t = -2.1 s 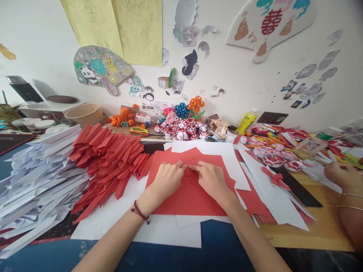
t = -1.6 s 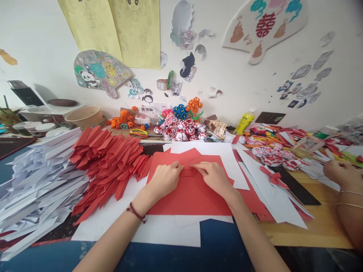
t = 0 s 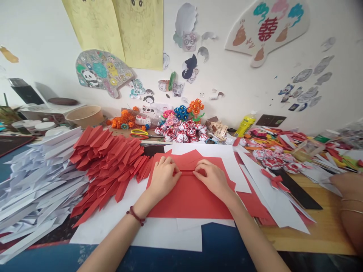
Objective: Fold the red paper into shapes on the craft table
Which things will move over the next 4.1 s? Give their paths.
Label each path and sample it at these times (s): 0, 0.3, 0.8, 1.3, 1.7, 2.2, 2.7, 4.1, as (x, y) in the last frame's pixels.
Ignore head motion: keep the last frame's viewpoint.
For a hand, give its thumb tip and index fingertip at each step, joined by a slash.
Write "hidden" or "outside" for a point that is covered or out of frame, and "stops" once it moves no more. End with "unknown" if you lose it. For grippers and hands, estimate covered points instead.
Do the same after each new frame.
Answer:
left hand: (179, 171)/(177, 174) (178, 171)/(176, 175) (178, 171)/(176, 172) (177, 172)/(188, 176) (176, 173)/(182, 179) (173, 171)/(176, 176) (182, 170)/(182, 173) (186, 171)/(183, 172)

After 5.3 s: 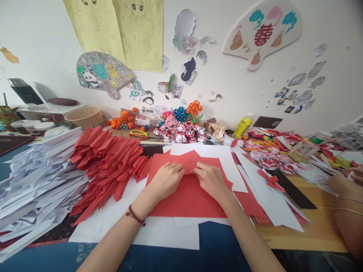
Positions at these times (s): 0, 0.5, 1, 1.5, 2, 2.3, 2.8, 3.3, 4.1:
narrow folded red paper strip: (189, 172) (189, 174) (188, 171) (189, 171) (189, 167) (188, 165) (170, 152) (79, 134) hidden
left hand: (179, 175)/(181, 177) (182, 178)/(180, 180) (182, 172)/(178, 175) (181, 170)/(175, 174) (181, 169)/(180, 169) (179, 169)/(179, 169) (155, 160)/(154, 161) (77, 138)/(76, 147) (155, 155)/(153, 159)
right hand: (200, 171)/(194, 176) (195, 173)/(193, 175) (195, 171)/(194, 173) (198, 170)/(196, 173) (201, 166)/(196, 169) (202, 165)/(195, 165) (198, 164)/(193, 164) (196, 169)/(190, 168) (208, 165)/(202, 163)

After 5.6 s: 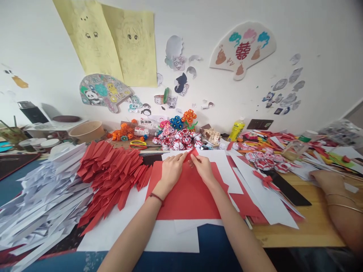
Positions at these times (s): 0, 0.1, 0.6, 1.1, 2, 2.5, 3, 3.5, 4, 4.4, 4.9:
small creased red paper rectangle: (190, 156) (191, 156) (191, 158) (189, 164) (188, 167) (189, 168) (188, 169) (187, 171) (187, 171) (189, 170) (190, 167)
left hand: (182, 161)/(187, 153) (184, 162)/(189, 154) (189, 160)/(189, 159) (193, 165)/(185, 170) (194, 162)/(189, 166) (188, 156)/(188, 157) (188, 156)/(187, 158) (188, 156)/(187, 159) (188, 157)/(188, 160) (190, 158)/(190, 161) (194, 162)/(192, 167)
right hand: (191, 155)/(190, 163) (192, 154)/(190, 161) (193, 154)/(194, 160) (191, 157)/(192, 163) (192, 158)/(192, 163) (191, 159)/(191, 163) (189, 161)/(190, 164) (188, 162)/(189, 162) (189, 161)/(190, 163) (192, 159)/(193, 162) (194, 156)/(195, 161)

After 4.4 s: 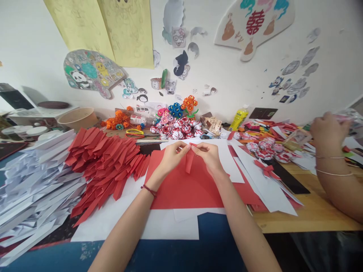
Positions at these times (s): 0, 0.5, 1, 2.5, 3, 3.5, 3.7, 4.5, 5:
small creased red paper rectangle: (189, 159) (191, 156) (192, 154) (187, 158) (185, 164) (187, 163) (189, 162) (198, 154) (197, 144)
left hand: (191, 146)/(190, 150) (195, 151)/(193, 156) (195, 153)/(190, 162) (187, 147)/(186, 152) (187, 148)/(186, 151) (188, 148)/(186, 155) (189, 149)/(186, 157) (194, 154)/(191, 161) (193, 149)/(190, 159)
right hand: (193, 147)/(194, 151) (195, 144)/(196, 149) (198, 142)/(199, 147) (190, 148)/(193, 154) (189, 152)/(193, 156) (191, 150)/(195, 155) (192, 149)/(196, 154) (201, 142)/(204, 147) (202, 138)/(193, 137)

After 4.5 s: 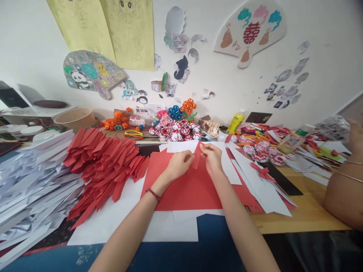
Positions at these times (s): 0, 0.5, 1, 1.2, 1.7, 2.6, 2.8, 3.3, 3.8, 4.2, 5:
small creased red paper rectangle: (197, 156) (196, 146) (193, 146) (192, 150) (185, 163) (187, 168) stops
left hand: (193, 156)/(190, 163) (192, 151)/(189, 160) (190, 154)/(190, 153) (187, 152)/(186, 152) (178, 152)/(178, 158) (180, 159)/(179, 163) (180, 160)/(179, 164) (178, 161)/(180, 163) (179, 163)/(180, 163) (177, 165)/(181, 162) (175, 171)/(183, 163)
right hand: (200, 144)/(203, 150) (201, 141)/(193, 139) (195, 145)/(193, 145) (194, 146)/(195, 154) (187, 154)/(194, 162) (191, 158)/(187, 160) (190, 159)/(185, 159) stops

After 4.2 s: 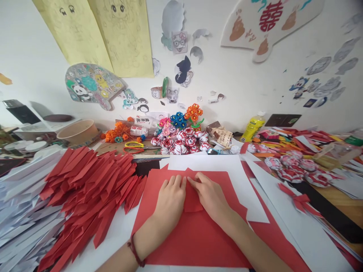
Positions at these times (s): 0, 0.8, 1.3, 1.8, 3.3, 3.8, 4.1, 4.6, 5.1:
left hand: (179, 190)/(184, 184) (176, 198)/(186, 185) (181, 196)/(187, 185) (182, 195)/(186, 185) (178, 193)/(182, 192) (185, 185)/(183, 186) (183, 184)/(181, 185) (181, 184)/(180, 185) (184, 183)/(184, 186)

